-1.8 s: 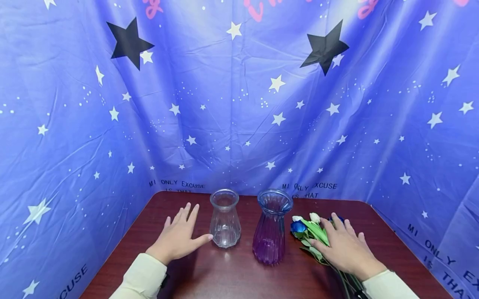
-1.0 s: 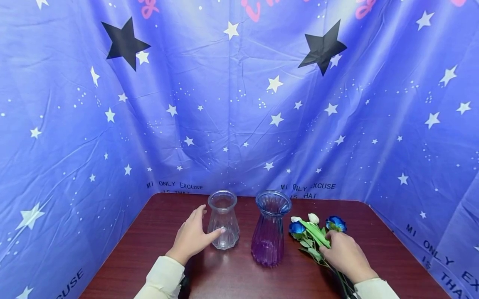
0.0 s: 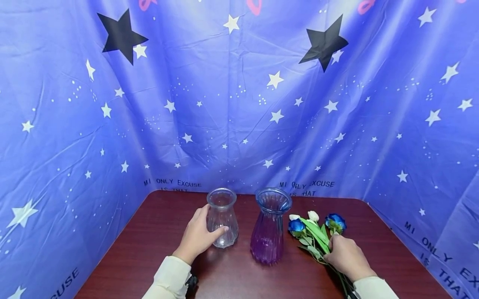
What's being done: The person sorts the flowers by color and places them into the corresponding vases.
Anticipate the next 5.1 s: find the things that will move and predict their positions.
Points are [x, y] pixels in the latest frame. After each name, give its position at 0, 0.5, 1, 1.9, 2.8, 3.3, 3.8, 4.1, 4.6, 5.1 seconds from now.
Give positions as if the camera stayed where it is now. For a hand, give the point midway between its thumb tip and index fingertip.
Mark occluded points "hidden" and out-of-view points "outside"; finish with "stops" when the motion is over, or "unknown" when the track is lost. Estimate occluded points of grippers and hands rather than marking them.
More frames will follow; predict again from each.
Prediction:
white tulip with green leaves: [327, 241] [327, 242] [326, 240] [325, 235] [332, 220] [341, 212] [347, 202] [350, 197] [351, 190] [349, 186]
white tulip with green leaves: [317, 234] [317, 234] [314, 227] [317, 222] [316, 210] [314, 205] [312, 201] [311, 200] [316, 209] [322, 235]
right hand: [337, 255] [338, 254] [337, 248] [334, 238] [341, 224] [350, 215] [356, 205] [359, 199] [360, 192] [357, 183]

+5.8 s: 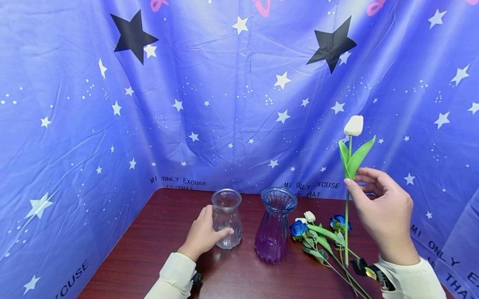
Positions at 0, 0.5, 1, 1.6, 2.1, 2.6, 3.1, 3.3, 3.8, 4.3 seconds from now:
white tulip with green leaves: [349, 177] [338, 174] [325, 174] [307, 170] [291, 170] [281, 168] [274, 170] [268, 172] [268, 169] [260, 176]
right hand: [358, 175] [348, 174] [328, 180] [309, 176] [293, 173] [283, 171] [276, 172] [271, 174] [269, 172] [262, 179]

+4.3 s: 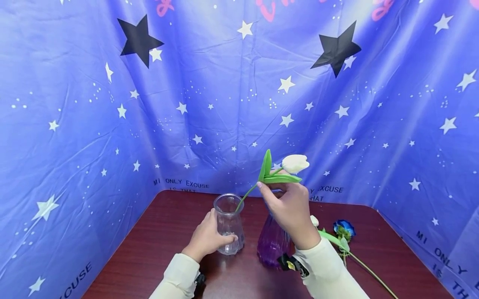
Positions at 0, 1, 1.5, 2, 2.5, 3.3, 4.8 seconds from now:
white tulip with green leaves: [264, 179] [252, 192] [248, 195] [244, 199] [241, 204] stops
right hand: [266, 183] [257, 192] [254, 192] [254, 196] [252, 198] [260, 188] [277, 197]

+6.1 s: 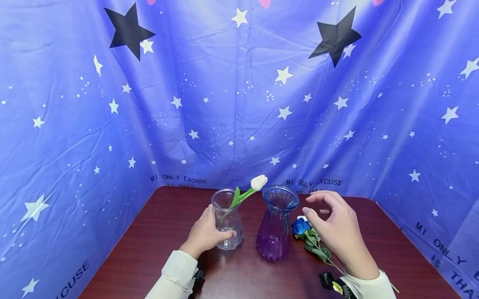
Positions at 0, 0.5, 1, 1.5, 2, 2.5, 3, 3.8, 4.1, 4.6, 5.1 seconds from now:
white tulip with green leaves: [326, 231] [326, 231] [326, 231] [326, 231] [326, 231] [318, 223] [319, 223] [321, 226] [323, 229] stops
white tulip with green leaves: [327, 242] [327, 242] [327, 242] [327, 242] [327, 242] [318, 231] [319, 232] [321, 233] [322, 234] [323, 235] [325, 236]
right hand: [312, 205] [317, 209] [325, 223] [330, 232] [332, 240] [334, 242] [335, 242] [333, 241] [332, 242] [333, 244] [339, 244]

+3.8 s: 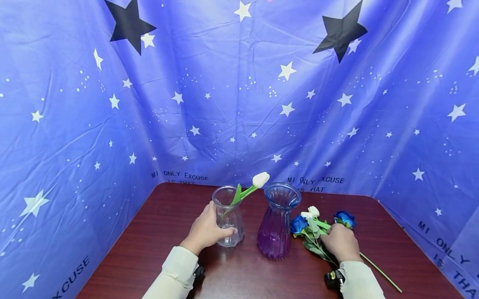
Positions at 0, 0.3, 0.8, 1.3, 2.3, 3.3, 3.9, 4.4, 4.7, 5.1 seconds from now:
white tulip with green leaves: [326, 227] [327, 228] [329, 227] [331, 230] [333, 228] [332, 226] [333, 222] [334, 220] [335, 214] [339, 207]
white tulip with green leaves: [323, 232] [323, 232] [325, 233] [327, 234] [329, 235] [329, 229] [330, 224] [331, 220] [333, 214] [334, 206]
right hand: [335, 240] [334, 240] [335, 242] [340, 243] [337, 239] [338, 231] [341, 224] [344, 220] [345, 214] [346, 205]

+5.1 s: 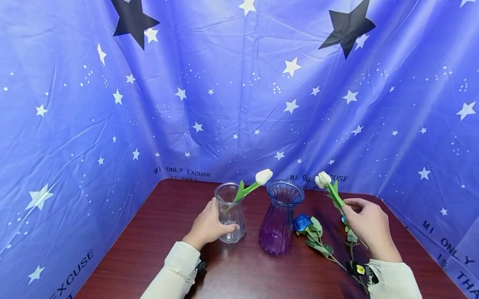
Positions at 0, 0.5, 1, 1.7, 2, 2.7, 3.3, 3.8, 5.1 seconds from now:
white tulip with green leaves: [343, 206] [348, 200] [354, 195] [344, 201] [343, 202] [348, 199] [360, 190] [358, 187] [343, 189]
white tulip with green leaves: [338, 205] [342, 200] [345, 193] [345, 186] [342, 187] [350, 191] [353, 191] [331, 231] [331, 231]
right hand: [349, 204] [356, 197] [363, 192] [350, 195] [348, 195] [353, 192] [365, 182] [365, 183] [350, 187]

